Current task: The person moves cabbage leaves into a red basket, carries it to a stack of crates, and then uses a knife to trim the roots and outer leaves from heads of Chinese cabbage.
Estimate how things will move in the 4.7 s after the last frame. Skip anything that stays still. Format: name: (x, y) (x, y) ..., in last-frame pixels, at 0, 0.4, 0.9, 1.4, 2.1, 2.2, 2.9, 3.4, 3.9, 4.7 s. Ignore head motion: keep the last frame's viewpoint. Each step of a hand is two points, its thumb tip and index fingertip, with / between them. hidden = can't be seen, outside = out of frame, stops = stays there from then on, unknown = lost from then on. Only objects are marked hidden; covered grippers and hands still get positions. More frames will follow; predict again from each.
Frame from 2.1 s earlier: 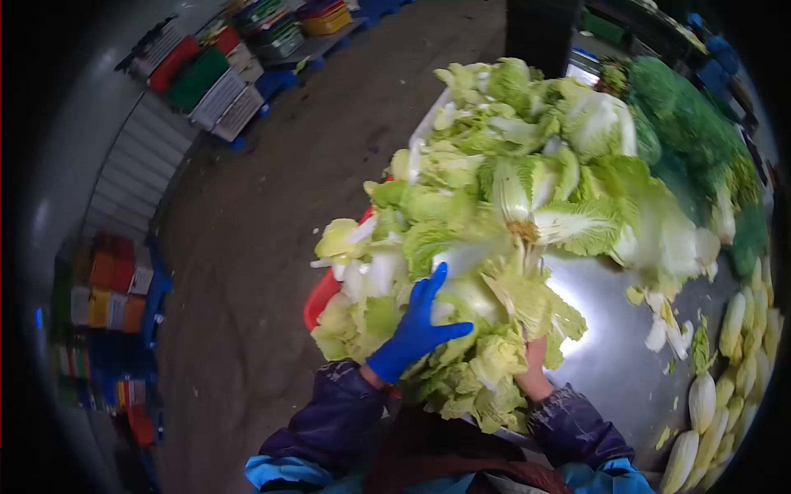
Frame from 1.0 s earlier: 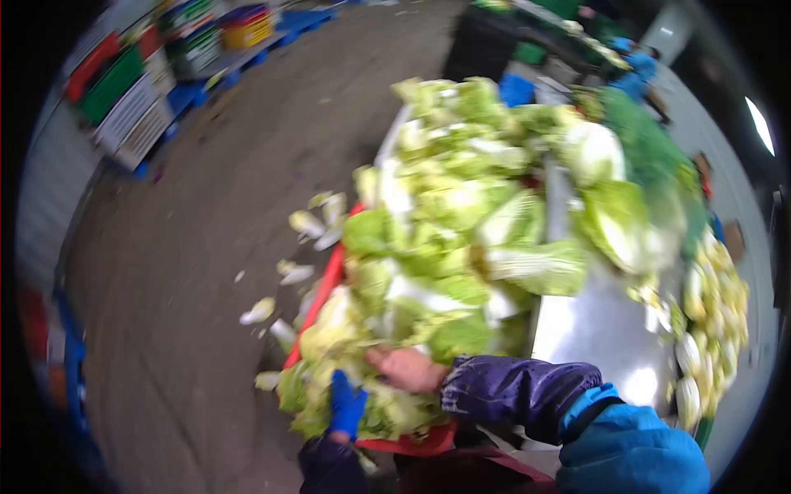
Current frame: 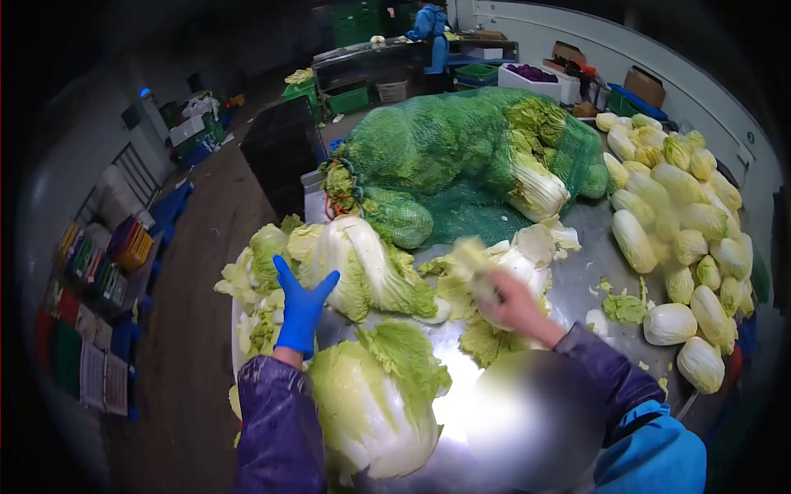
bunch of outer cabbage leaves: (494, 290) (405, 313) (324, 442) (274, 479) outside outside outside stops
left hand: (334, 279)/(278, 257) (363, 283)/(334, 259) (314, 481)/(291, 465) outside outside/(310, 490) outside/(305, 491) outside outside outside unknown
right hand: (480, 301)/(484, 275) (442, 288)/(457, 264) (309, 466)/(306, 434) (292, 397)/(300, 376) (299, 481)/(290, 468) (297, 479)/(291, 469) (456, 391)/(463, 365) outside outside outside

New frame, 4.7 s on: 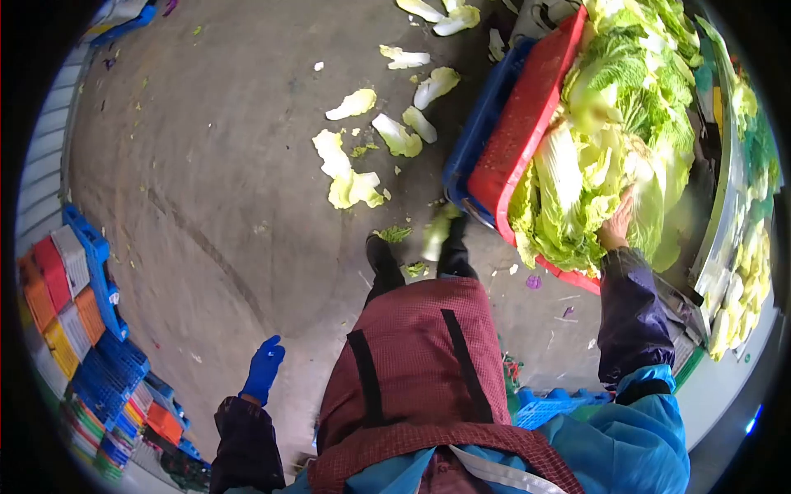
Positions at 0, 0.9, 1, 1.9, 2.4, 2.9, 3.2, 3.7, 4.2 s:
left hand: (282, 351)/(278, 340) (267, 340)/(264, 327) (263, 333)/(260, 320) (242, 41)/(249, 43) outside outside outside outside outside
right hand: (603, 220)/(621, 190) (597, 210)/(620, 188) (596, 212)/(618, 190) (577, 207)/(605, 185) (563, 217)/(584, 199) (562, 197)/(587, 193) (571, 195)/(595, 187) (536, 205)/(561, 218) (438, 53)/(418, 69)

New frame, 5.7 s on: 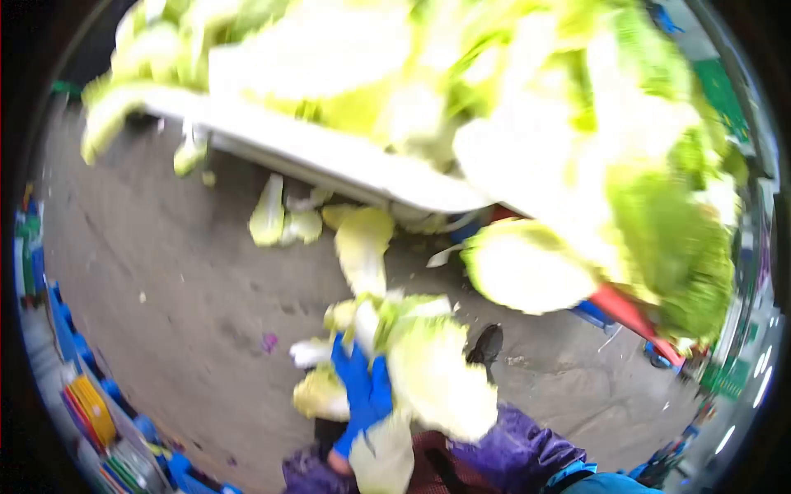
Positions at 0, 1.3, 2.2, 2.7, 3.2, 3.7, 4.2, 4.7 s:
bunch of green cabbage leaves: hidden hidden outside (681, 162) (653, 207) hidden hidden hidden
bunch of green and white cabbage leaves: hidden hidden hidden hidden hidden outside outside (712, 153)
right hand: (434, 343)/(441, 338) (725, 127)/(704, 107) outside (723, 178)/(705, 184) (656, 197)/(654, 183) outside outside unknown

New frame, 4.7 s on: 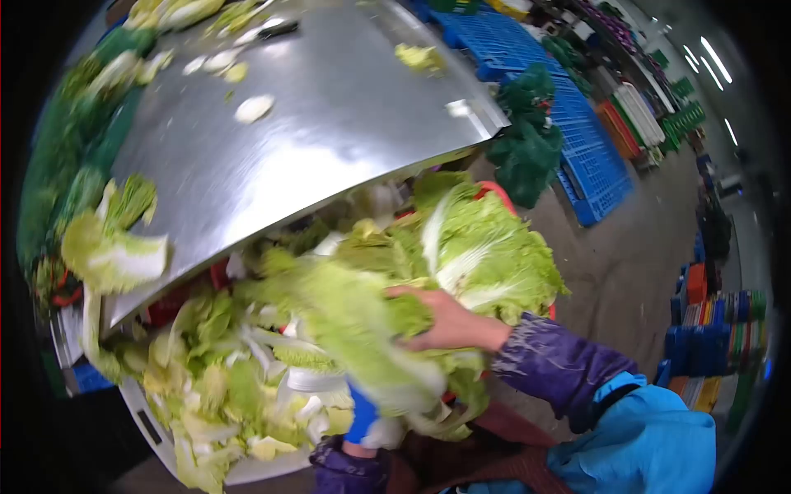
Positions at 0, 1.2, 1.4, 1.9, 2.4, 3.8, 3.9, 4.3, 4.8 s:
red plastic basket: (445, 284) (445, 284) (445, 284) (445, 284) (445, 284) hidden hidden (489, 378) (529, 409)
bunch of green and white cabbage leaves: (371, 340) (401, 307) (375, 329) (369, 348) (369, 348) hidden hidden hidden hidden
left hand: (374, 363)/(373, 349) (430, 318)/(398, 280) (382, 338)/(355, 316) (341, 400)/(309, 388) (323, 433)/(318, 425) unknown
right hand: (399, 349)/(385, 297) (459, 274)/(462, 236) (397, 323)/(384, 292) (408, 316)/(393, 282) (545, 248)/(541, 255) unknown

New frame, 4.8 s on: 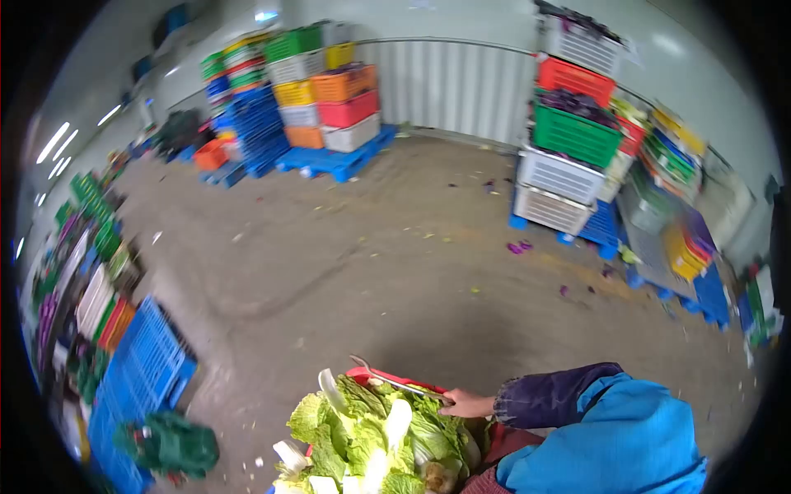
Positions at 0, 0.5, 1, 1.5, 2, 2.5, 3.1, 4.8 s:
red plastic basket: (389, 445) (430, 349) (523, 296) (594, 277) (620, 250) (611, 234) (605, 206) (611, 217)
left hand: (305, 438)/(305, 429) (355, 329)/(356, 324) (432, 282)/(432, 277) (545, 246)/(542, 241) (574, 249)/(569, 246) (598, 242)/(591, 243) (616, 230)/(615, 234) (682, 283)/(677, 289)
right hand: (437, 413)/(451, 407) (501, 367)/(508, 372) (589, 340)/(591, 343) (637, 337)/(638, 338) (667, 260)/(668, 264) (643, 229)/(644, 233) (609, 183)/(609, 182) (709, 271)/(709, 264)

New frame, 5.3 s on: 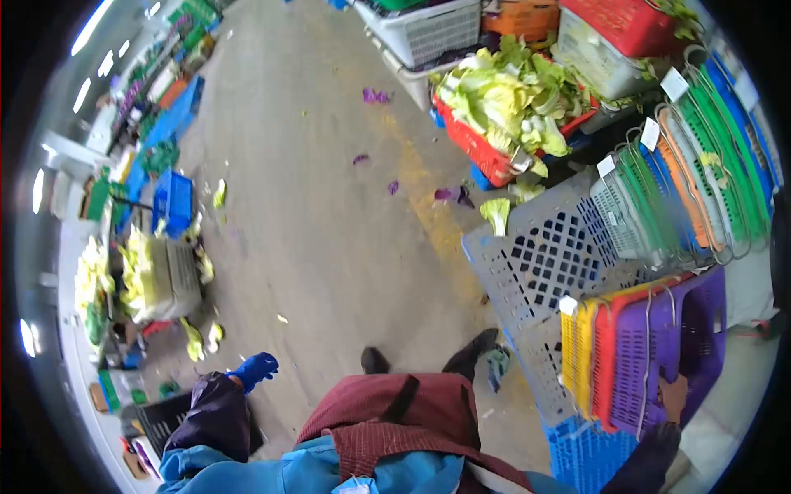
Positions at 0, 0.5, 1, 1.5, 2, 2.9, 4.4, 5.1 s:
purple plastic basket: (667, 352) (537, 278) (338, 187) (238, 148) (146, 141) (119, 173) (135, 205) (104, 222)

